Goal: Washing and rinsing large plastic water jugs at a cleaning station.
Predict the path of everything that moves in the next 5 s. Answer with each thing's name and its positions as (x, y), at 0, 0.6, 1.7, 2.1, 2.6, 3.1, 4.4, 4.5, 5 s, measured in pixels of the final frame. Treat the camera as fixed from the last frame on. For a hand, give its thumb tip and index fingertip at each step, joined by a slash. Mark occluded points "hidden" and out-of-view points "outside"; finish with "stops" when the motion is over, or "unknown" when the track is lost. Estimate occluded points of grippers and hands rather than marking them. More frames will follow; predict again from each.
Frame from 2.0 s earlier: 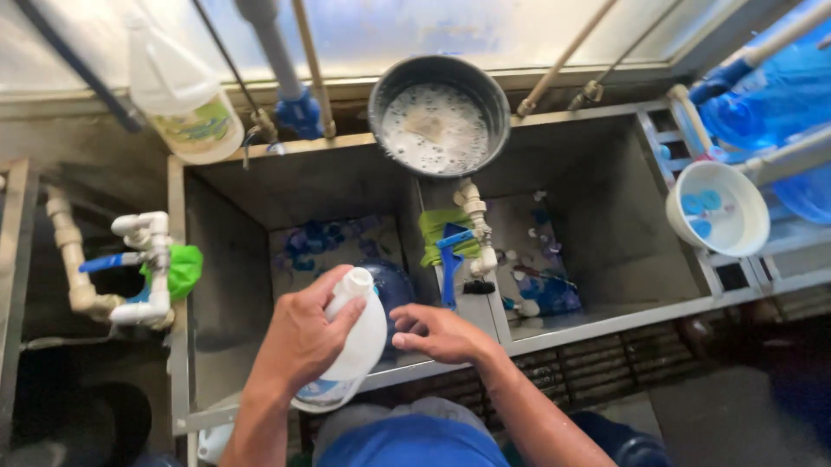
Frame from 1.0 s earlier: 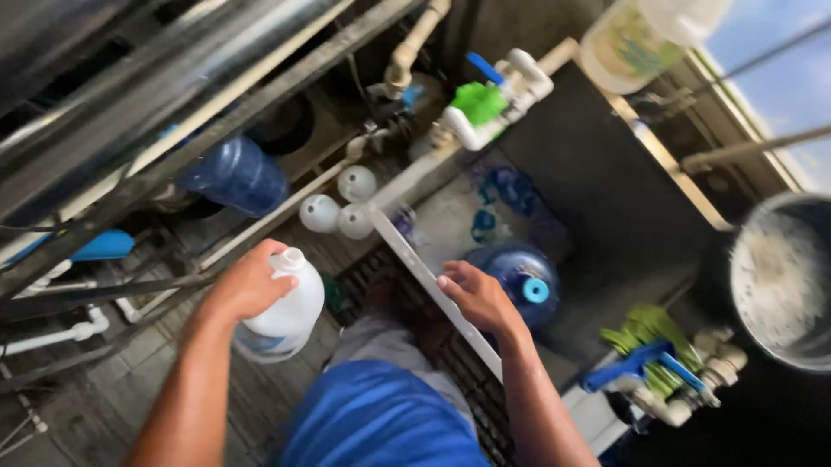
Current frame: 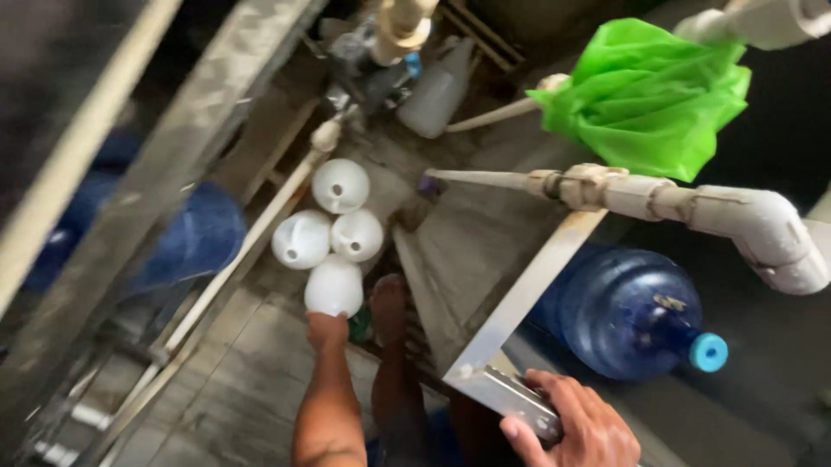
white plastic gallon jug: (334, 287) (373, 299) outside stops
left hand: (344, 313)/(315, 312) (378, 320)/(369, 320) outside outside outside outside outside outside outside
right hand: (505, 415)/(534, 375) (580, 439)/(614, 408) outside outside outside unknown

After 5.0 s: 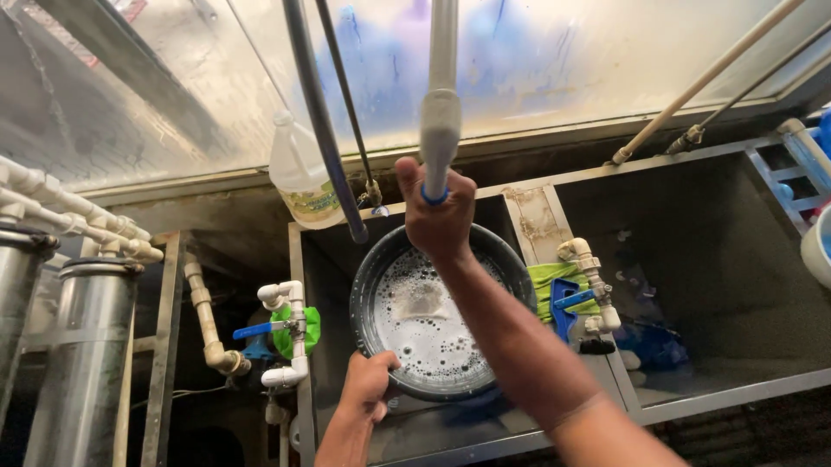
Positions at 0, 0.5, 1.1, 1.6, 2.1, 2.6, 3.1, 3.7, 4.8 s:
dark round basin: (439, 311) (427, 304) (438, 302) (439, 290) (432, 270) (433, 270) (444, 270) stops
blue pipe nozzle fitting: (435, 197) (433, 204) (497, 287) (568, 313) (525, 405) (530, 400) stops
grey hanging PVC water pipe: (440, 117) (448, 186) stops
left hand: (394, 360)/(399, 352) (394, 354)/(398, 345) (400, 354)/(402, 347) (403, 345)/(403, 336) (397, 328)/(399, 317) (395, 327)/(396, 324) (403, 324)/(404, 314) stops
right hand: (395, 168)/(411, 205) (401, 229)/(426, 235) (474, 290)/(485, 287) (545, 306)/(554, 311) (522, 409)/(530, 402) (522, 408)/(537, 402) stops

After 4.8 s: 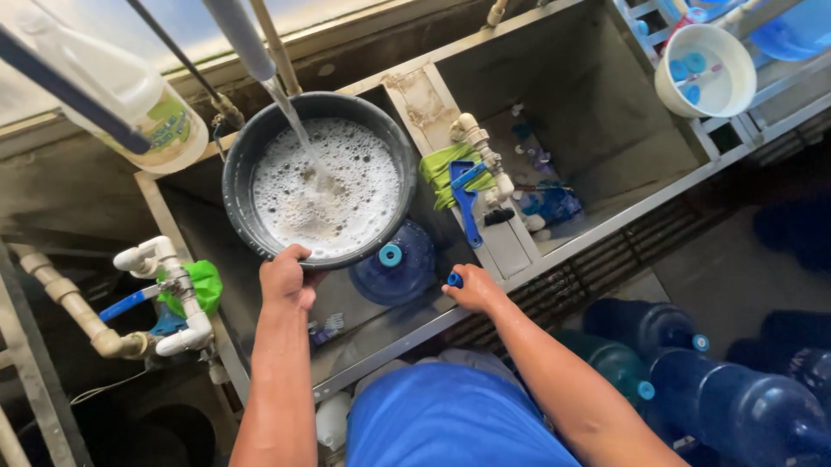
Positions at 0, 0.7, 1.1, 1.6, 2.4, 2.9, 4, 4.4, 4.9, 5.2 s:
dark round basin: (321, 180) (313, 180) (296, 155) (281, 148) (287, 139) (290, 142) (303, 189) stops
blue pipe nozzle fitting: (454, 279) (436, 266) hidden hidden (463, 286) hidden (424, 254) (338, 195) (301, 136) (298, 146)
left hand: (306, 248)/(306, 236) (299, 250)/(300, 238) (285, 243)/(283, 231) (277, 231)/(278, 219) (286, 222)/(287, 208) (287, 229)/(289, 221) (301, 261)/(301, 248) (304, 263)/(303, 247) (305, 259)/(305, 243) (303, 256)/(304, 241)
right hand: (444, 289)/(457, 282) (423, 267)/(437, 271) (369, 265)/(389, 234) (408, 268)/(426, 249) (441, 283)/(459, 262) (401, 273)/(411, 248) (398, 251)/(411, 254) (310, 205)/(329, 192) (280, 142)/(298, 125) (270, 162)/(298, 158)

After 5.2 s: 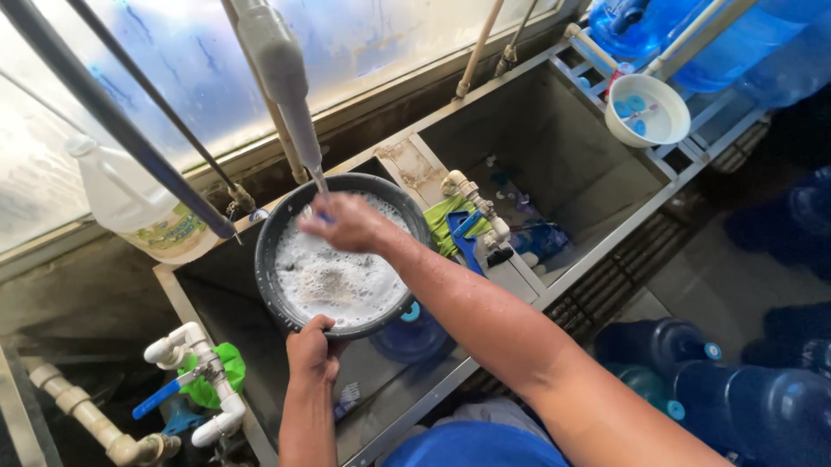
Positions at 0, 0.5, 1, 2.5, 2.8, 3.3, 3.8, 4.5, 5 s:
dark round basin: (343, 256) (343, 250) (351, 223) (385, 147) (391, 129) stops
blue pipe nozzle fitting: (325, 218) (398, 232) (447, 198) (483, 160) (452, 149) (371, 175) (350, 166) (319, 154) (310, 177)
grey hanging PVC water pipe: (279, 67) (279, 67) (279, 67) (279, 67) (279, 67) (279, 67) (318, 27) (281, 103) (296, 144)
left hand: (331, 321)/(329, 307) (333, 314)/(331, 299) (344, 285)/(339, 275) (368, 190)/(366, 187) (367, 160)/(370, 167) (324, 221)/(319, 206) (352, 68)/outside (300, 66)/(276, 53) (368, 285)/(341, 265)
right hand: (303, 235)/(324, 228) (379, 246)/(396, 234) (429, 202)/(436, 197) (474, 167)/(474, 144) (440, 156)/(440, 134) (357, 185)/(353, 152) (317, 165)/(329, 136) (314, 184)/(289, 175) (390, 277)/(387, 278)

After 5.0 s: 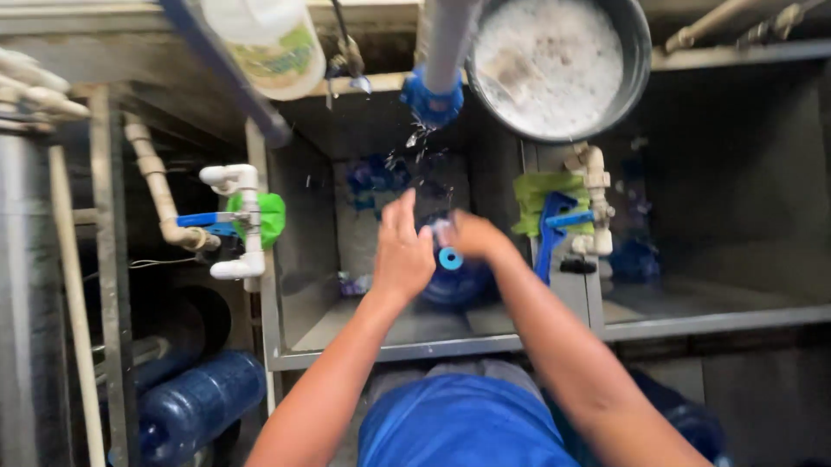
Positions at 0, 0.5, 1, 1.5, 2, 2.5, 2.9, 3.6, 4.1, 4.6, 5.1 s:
large blue water jug: (453, 266) (444, 253) (429, 250) (428, 206) (380, 224) (383, 226) (399, 261) (401, 239) (387, 230) (386, 233) (372, 206)
beige scrubbing sponge: (512, 73) (512, 73) (521, 81) (416, 216) (367, 246) (384, 228) (459, 112) (455, 138) (483, 115) (541, 101) (400, 240)
left hand: (428, 233)/(412, 198) (457, 257)/(448, 254) (436, 277)/(428, 284) (424, 318)/(414, 314) (366, 357)/(345, 348) (388, 368)/(386, 370) (387, 458)/(408, 422) (430, 392)/(435, 395) (418, 410)/(439, 401) (438, 360)/(443, 365) (430, 306)/(432, 310)
right hand: (455, 225)/(452, 222) (541, 128)/(540, 130) (518, 83)/(523, 63) (427, 226)/(414, 193) (373, 243)/(359, 218) (396, 232)/(382, 214) (459, 113)/(449, 100) (447, 168)/(436, 142) (500, 114)/(481, 111) (547, 87)/(544, 84) (407, 294)/(377, 267)

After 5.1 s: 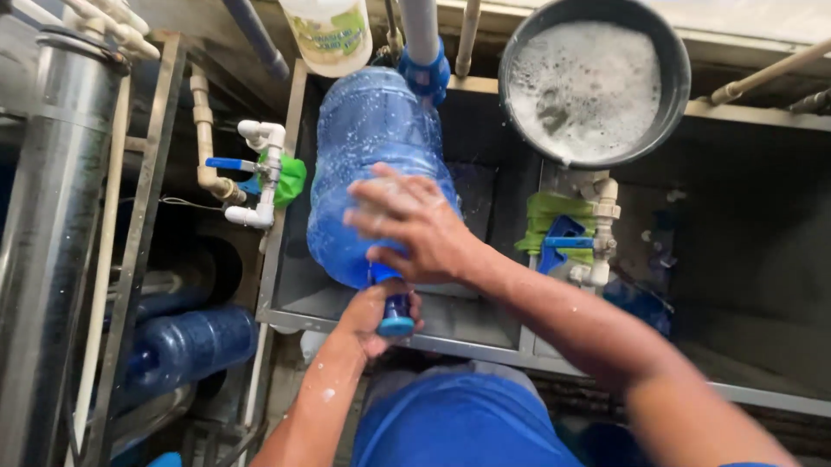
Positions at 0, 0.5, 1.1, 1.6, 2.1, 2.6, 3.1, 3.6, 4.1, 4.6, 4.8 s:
large blue water jug: (379, 182) (387, 188) (416, 219) (409, 233) (392, 239) (410, 212) (372, 276) (333, 338) stops
beige scrubbing sponge: (383, 201) (434, 198) (418, 154) (468, 86) (415, 226) (412, 207) (409, 187) (391, 232) (354, 211) (401, 272) (399, 238)
left hand: (407, 284)/(409, 288) (412, 295)/(422, 301) (401, 367)/(416, 362) (383, 383)/(394, 386) (385, 369)/(392, 373) (397, 368)/(416, 361) (333, 399)/(303, 376) (272, 425)/(260, 390) (276, 426)/(255, 396) (278, 420)/(265, 394) (272, 419)/(257, 397)
right hand: (379, 255)/(354, 220) (427, 220)/(420, 193) (415, 191)/(398, 165) (469, 91)/(464, 102) (429, 232)/(421, 201) (478, 206)/(445, 200) (403, 206)/(412, 174) (392, 250)/(386, 223) (359, 224)/(337, 208) (422, 273)/(382, 242) (399, 245)/(396, 217)

